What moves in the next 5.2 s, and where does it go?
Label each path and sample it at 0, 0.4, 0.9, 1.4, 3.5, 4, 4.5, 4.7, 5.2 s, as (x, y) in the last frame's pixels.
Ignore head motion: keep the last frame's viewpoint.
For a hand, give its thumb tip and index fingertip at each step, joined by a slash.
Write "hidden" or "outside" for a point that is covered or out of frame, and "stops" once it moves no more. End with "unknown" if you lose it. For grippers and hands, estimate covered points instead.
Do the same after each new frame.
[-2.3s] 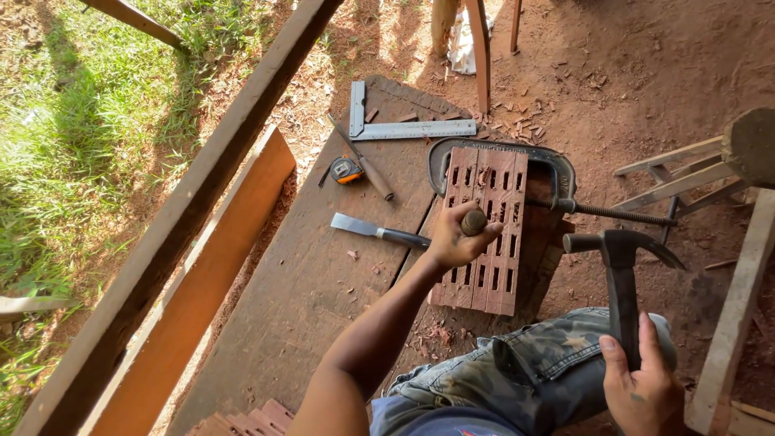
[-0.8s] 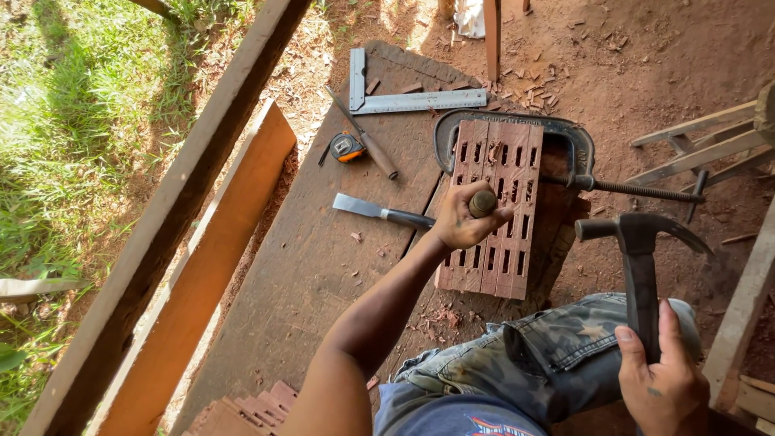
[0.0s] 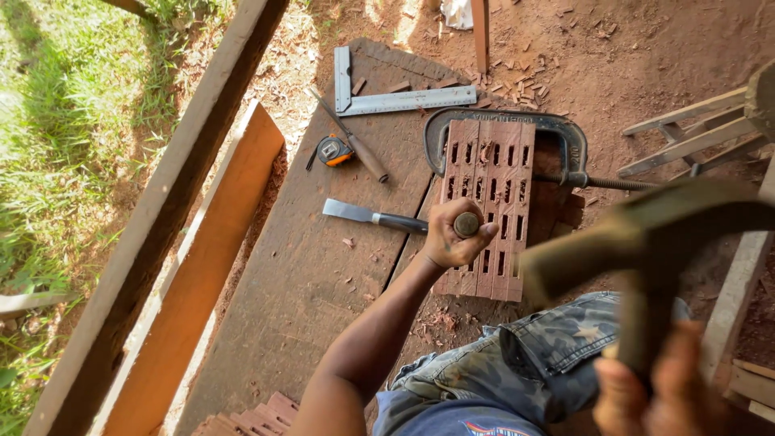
black claw hammer: (648, 285) (613, 266) (566, 276) (618, 285) (542, 254) (520, 247) (496, 259) (567, 277) (637, 270)
narrow chisel with wooden handle: (466, 225) (470, 217) (473, 202) (469, 195) hidden hidden hidden (469, 226) (483, 184)
left hand: (496, 225)/(476, 227) (494, 235)/(480, 227) (501, 205)/(485, 206) (509, 192)/(488, 199) (493, 227)/(488, 217) (492, 223)/(483, 225) (492, 234)/(491, 228) (493, 236)/(488, 223) (505, 134)/(500, 153)
right hand: (605, 354)/(660, 315) (598, 366)/(638, 313) (571, 341)/(599, 296) (608, 344)/(642, 313) (556, 332)/(583, 269) (532, 322)/(552, 273) (513, 322)/(531, 276) (574, 335)/(603, 290) (629, 329)/(660, 299)

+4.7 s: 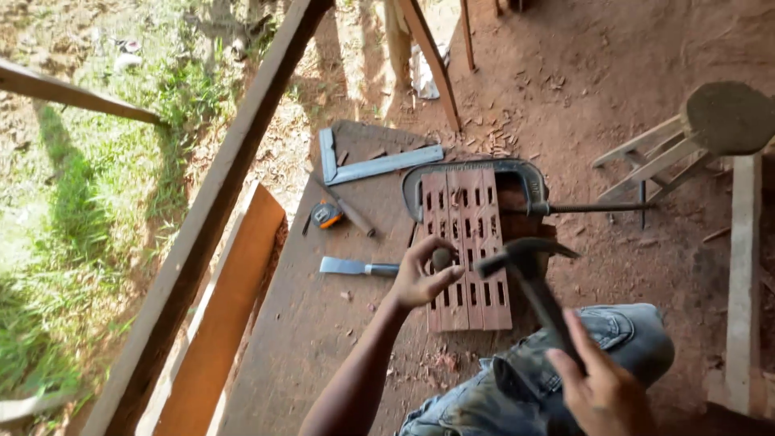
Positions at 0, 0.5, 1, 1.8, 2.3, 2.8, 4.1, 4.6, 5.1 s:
black claw hammer: (539, 294) (606, 279) (603, 279) (610, 278) (539, 273) (483, 255) (505, 282) (560, 282) (558, 283)
narrow chisel with wooden handle: (441, 259) (455, 219) (460, 307) (436, 203) (349, 260) (317, 298) (312, 260) (416, 206) (427, 202)
left hand: (463, 265)/(458, 255) (466, 172)/(464, 189) (478, 336)/(484, 321) (449, 199)/(453, 190) (365, 263)/(336, 253) (331, 302)/(291, 285) (334, 256)/(328, 246) (440, 208)/(431, 214) (450, 207)/(442, 210)
right hand: (555, 350)/(572, 302) (609, 338)/(633, 304) (606, 338)/(631, 302) (612, 339)/(638, 308) (562, 325)/(568, 277) (517, 283)/(508, 244) (541, 330)/(539, 280) (580, 341)/(596, 301) (577, 340)/(594, 298)

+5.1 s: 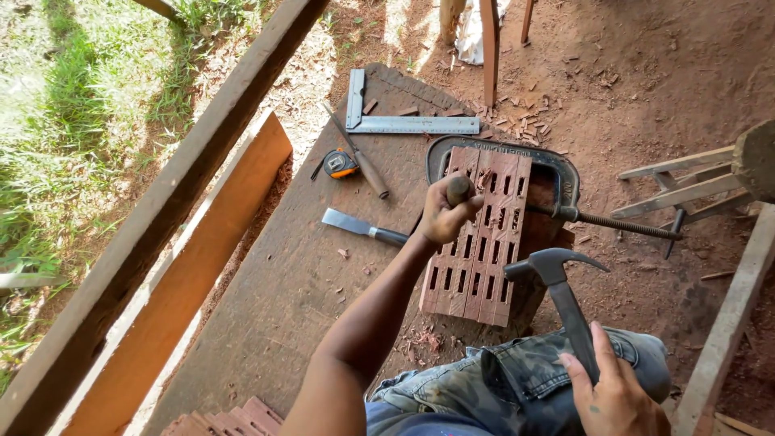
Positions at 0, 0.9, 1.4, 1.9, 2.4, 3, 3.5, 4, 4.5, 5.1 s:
black claw hammer: (566, 303) (566, 305) (567, 306) (568, 305) (567, 306) (568, 306) (569, 307) (728, 291) (567, 267) (602, 301)
narrow chisel with wooden handle: (458, 191) (461, 182) (461, 185) (460, 187) (510, 184) (497, 183) (480, 179) (487, 209) (474, 220) (474, 279)
left hand: (482, 202)/(470, 203) (487, 188)/(478, 190) (488, 189)/(477, 192) (486, 189)/(476, 195) (531, 185)/(522, 183) (521, 190)/(514, 189) (506, 181)/(496, 186) (512, 213)/(492, 217) (508, 238)/(505, 223) (509, 292)/(490, 284)
right hand: (569, 361)/(598, 326) (573, 365)/(601, 329) (572, 363)/(602, 326) (573, 363)/(603, 326) (572, 363)/(601, 326) (573, 364)/(601, 327) (575, 365)/(604, 328) (680, 368)/(691, 342) (565, 336)/(594, 291) (586, 366)/(620, 335)

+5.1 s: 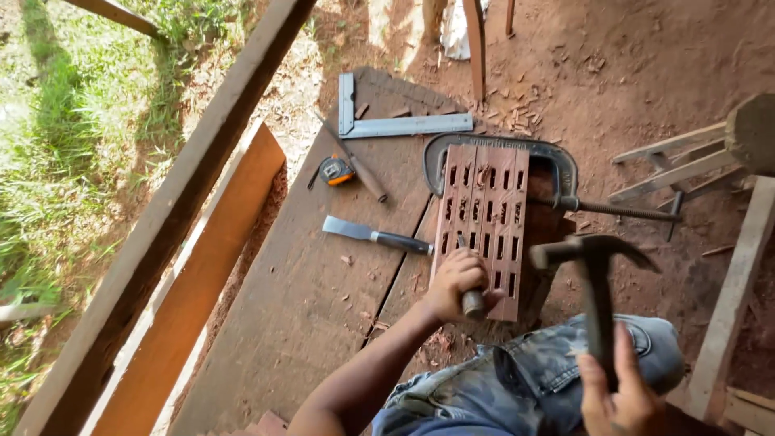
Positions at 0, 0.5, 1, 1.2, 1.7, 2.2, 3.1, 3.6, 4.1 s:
black claw hammer: (598, 297) (625, 307) (624, 312) (625, 313) (622, 314) (551, 264) (566, 261) (564, 290) (658, 291)
narrow chisel with wooden handle: (469, 285) (426, 212) (428, 222) (426, 223) (431, 228) (433, 231) (452, 228) (465, 227) (462, 271)
left hand: (504, 295)/(485, 289) (449, 196)/(446, 204) (441, 208)/(439, 211) (439, 208)/(437, 211) (457, 216)/(452, 221) (461, 226)/(455, 227) (493, 233)/(484, 230) (483, 238)/(481, 230) (492, 264)/(480, 266)
right hand: (588, 364)/(618, 330) (606, 372)/(641, 345) (608, 375)/(642, 348) (610, 375)/(643, 349) (607, 377)/(642, 349) (556, 331)/(598, 272) (578, 349)/(604, 298) (571, 348)/(594, 302) (642, 346)/(677, 319)

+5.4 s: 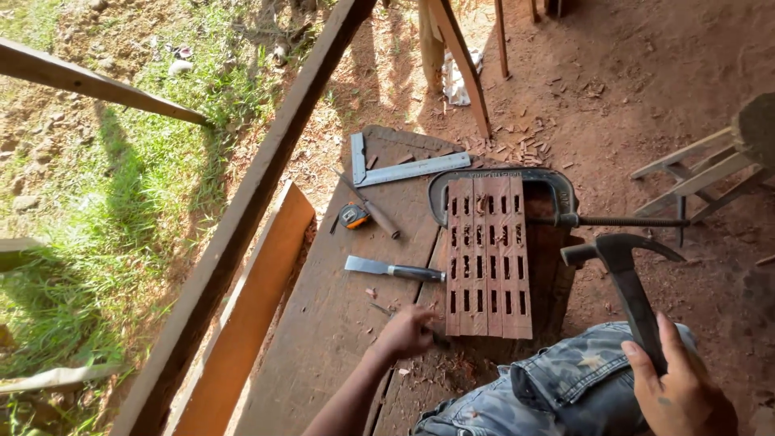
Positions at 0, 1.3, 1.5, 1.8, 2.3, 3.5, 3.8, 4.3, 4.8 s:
black claw hammer: (630, 288) (624, 293) (625, 292) (633, 292) (626, 289) (626, 288) (624, 288) (648, 281) (549, 273)
narrow chisel with wooden handle: (414, 327) (377, 315) stops
wide chisel with black handle: (391, 269) (486, 238) (489, 241) (482, 228) (496, 244) (486, 227) (484, 224) (478, 237) (478, 236)
left hand: (426, 331)/(439, 319) (511, 252)/(493, 252) (511, 254)/(493, 251) (511, 241)/(492, 239) (512, 258)/(507, 255) (503, 244)/(505, 240) (502, 238)/(499, 234) (492, 250)/(487, 248) (499, 254)/(503, 247)
right hand: (633, 348)/(664, 321) (630, 350)/(660, 319) (630, 347)/(659, 317) (634, 351)/(665, 318) (628, 351)/(661, 318) (633, 350)/(665, 316) (631, 349)/(666, 319) (649, 347)/(690, 309) (559, 339)/(583, 287)

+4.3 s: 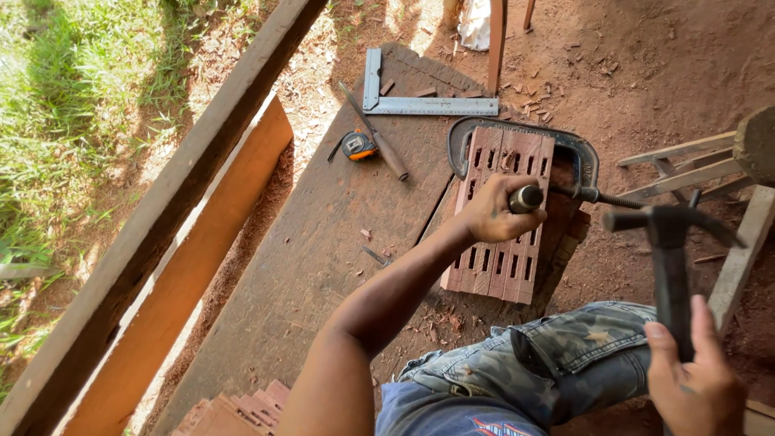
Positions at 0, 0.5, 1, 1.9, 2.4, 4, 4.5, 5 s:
black claw hammer: (671, 269) (606, 248) (570, 252) (746, 274) (623, 286) (740, 395) (546, 254) (549, 259)
wide chisel with black handle: (523, 200) (520, 198) (516, 202) (509, 208) (507, 268) (514, 204) hidden hidden
left hand: (538, 216)/(530, 213) (541, 221)/(544, 214) (540, 225)/(551, 207) (522, 224)/(510, 222) (518, 285)/(528, 273) (532, 220)/(518, 220) (521, 228)/(513, 222) (523, 217)/(514, 224)
right hand: (658, 329)/(705, 300) (601, 314)/(645, 268) (581, 314)/(608, 270) (667, 352)/(719, 315) (602, 340)/(632, 304) (718, 395)/(690, 391) (547, 321)/(575, 274) (554, 317)/(581, 269)

